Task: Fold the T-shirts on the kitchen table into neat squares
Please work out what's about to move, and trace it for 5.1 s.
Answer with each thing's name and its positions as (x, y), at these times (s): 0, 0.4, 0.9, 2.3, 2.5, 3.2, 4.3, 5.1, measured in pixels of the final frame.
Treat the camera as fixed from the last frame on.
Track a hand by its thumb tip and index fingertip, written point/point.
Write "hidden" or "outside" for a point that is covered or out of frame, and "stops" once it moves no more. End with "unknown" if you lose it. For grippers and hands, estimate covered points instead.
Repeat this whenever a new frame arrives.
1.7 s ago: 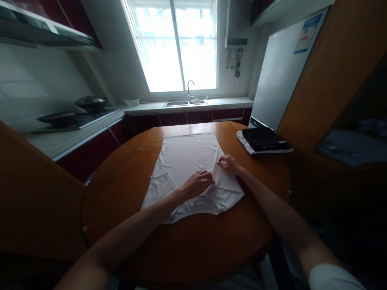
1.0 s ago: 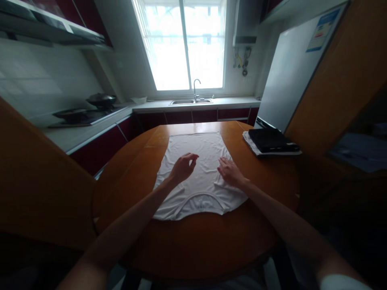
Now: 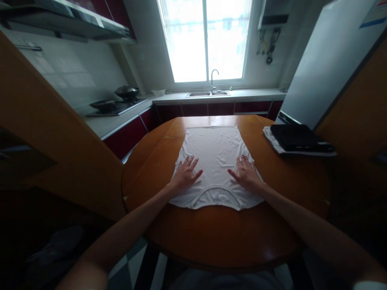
white T-shirt: (214, 162) (215, 162) (214, 162) (215, 164) (215, 164) (217, 171) (215, 158) (214, 151)
left hand: (202, 171)/(198, 159) (201, 172)/(198, 162) (203, 174)/(202, 164) (178, 206)/(181, 206) (178, 205)/(180, 208) (165, 218)/(170, 219) (184, 159)/(182, 162) (188, 146)/(186, 147)
right hand: (229, 169)/(238, 157) (232, 168)/(239, 157) (230, 168)/(237, 157) (257, 203)/(254, 204) (259, 203)/(257, 207) (272, 215)/(266, 215) (246, 158)/(246, 161) (242, 145)/(242, 146)

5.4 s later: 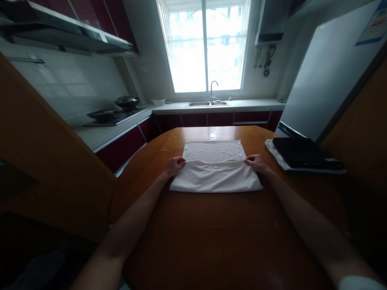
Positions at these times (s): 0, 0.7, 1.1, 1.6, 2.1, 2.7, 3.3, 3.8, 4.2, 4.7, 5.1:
left hand: (186, 163)/(185, 162) (203, 173)/(201, 163) (194, 164)/(194, 159) (177, 160)/(179, 162) (181, 160)/(183, 159) (199, 169)/(197, 161) (206, 175)/(204, 166) (207, 176)/(205, 166) (205, 173)/(204, 164) unknown
right hand: (245, 161)/(245, 162) (228, 167)/(231, 160) (237, 160)/(238, 157) (247, 161)/(248, 162) (254, 159)/(253, 162) (238, 165)/(244, 159) (231, 169)/(234, 162) (229, 171)/(231, 163) (229, 170)/(231, 161) (227, 172)/(229, 164) (243, 161)/(241, 158)

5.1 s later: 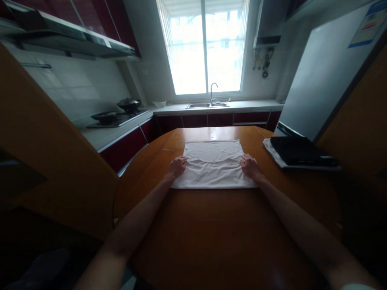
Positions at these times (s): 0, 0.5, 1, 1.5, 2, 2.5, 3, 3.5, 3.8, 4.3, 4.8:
white T-shirt: (214, 166) (214, 166) (214, 166) (214, 166) (214, 166) (214, 165) (215, 166) (216, 193) stops
left hand: (187, 161)/(190, 158) (189, 164)/(191, 163) (190, 165)/(193, 162) (203, 170)/(203, 162) (204, 172)/(203, 163) (200, 172)/(201, 165) (172, 189)/(179, 188) (159, 231)/(168, 232) (166, 200)/(169, 198) (178, 193)/(174, 194) (176, 186)/(176, 186)
right hand: (241, 160)/(239, 156) (245, 160)/(243, 158) (245, 160)/(241, 159) (241, 160)/(238, 157) (225, 170)/(226, 162) (229, 169)/(228, 162) (256, 186)/(253, 188) (274, 224)/(273, 231) (263, 192)/(261, 195) (254, 187)/(258, 191) (253, 181)/(256, 182)

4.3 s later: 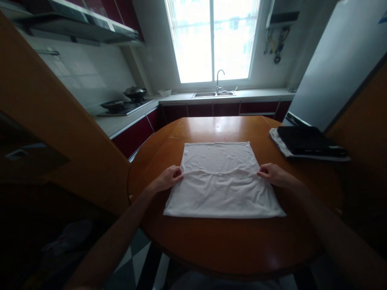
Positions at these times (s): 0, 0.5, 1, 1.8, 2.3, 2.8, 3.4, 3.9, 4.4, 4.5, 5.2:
white T-shirt: (220, 180) (220, 179) (220, 176) (220, 176) (220, 176) (219, 176) (220, 177) (223, 194) (221, 176) stops
left hand: (184, 176)/(180, 177) (182, 169)/(182, 170) (182, 168)/(182, 168) (206, 184)/(209, 171) (210, 190)/(214, 177) (187, 190)/(192, 179) (171, 204)/(176, 203) (157, 204)/(160, 208) (178, 153)/(179, 154) (184, 154)/(183, 157) (191, 157)/(193, 156)
right hand: (256, 174)/(260, 177) (256, 167)/(259, 168) (257, 165)/(258, 166) (233, 186)/(231, 171) (232, 183)/(230, 171) (251, 176)/(246, 167) (274, 203)/(270, 203) (299, 208)/(301, 214) (261, 151)/(262, 155) (254, 153)/(257, 156) (247, 155)/(246, 155)

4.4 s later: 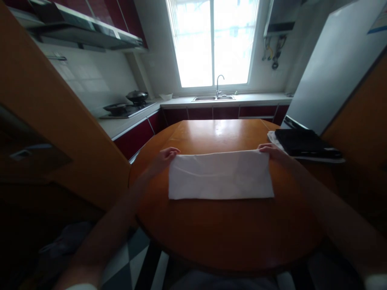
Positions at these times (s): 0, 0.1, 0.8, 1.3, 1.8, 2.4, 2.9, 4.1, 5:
left hand: (178, 153)/(180, 154) (184, 155)/(183, 157) (191, 158)/(193, 157) (213, 171)/(215, 162) (214, 173)/(216, 163) (207, 165)/(209, 156) (200, 162)/(199, 155) (186, 156)/(185, 156) (200, 162)/(202, 157)
right hand: (259, 152)/(260, 155) (252, 154)/(255, 157) (245, 156)/(245, 156) (229, 165)/(230, 157) (242, 157)/(245, 151) (234, 162)/(236, 153) (228, 169)/(230, 159) stops

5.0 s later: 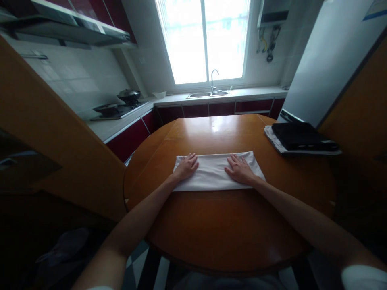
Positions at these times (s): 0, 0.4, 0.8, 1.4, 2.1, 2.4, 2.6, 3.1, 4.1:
white T-shirt: (216, 172) (218, 172) (217, 172) (215, 171) (218, 169) (217, 170) (217, 170) (216, 171) (232, 169)
left hand: (197, 161)/(198, 156) (206, 169)/(206, 159) (193, 159)/(195, 154) (190, 159)/(190, 156) (208, 171)/(210, 163) (191, 159)/(189, 155) (181, 155)/(176, 152) (185, 159)/(183, 158) (210, 166)/(214, 154)
right hand: (226, 168)/(228, 159) (225, 167)/(227, 158) (234, 161)/(237, 154) (239, 157)/(240, 150) (247, 151)/(247, 146) (233, 160)/(230, 153) (229, 165)/(226, 159) (229, 164)/(225, 159) (214, 166)/(216, 162)

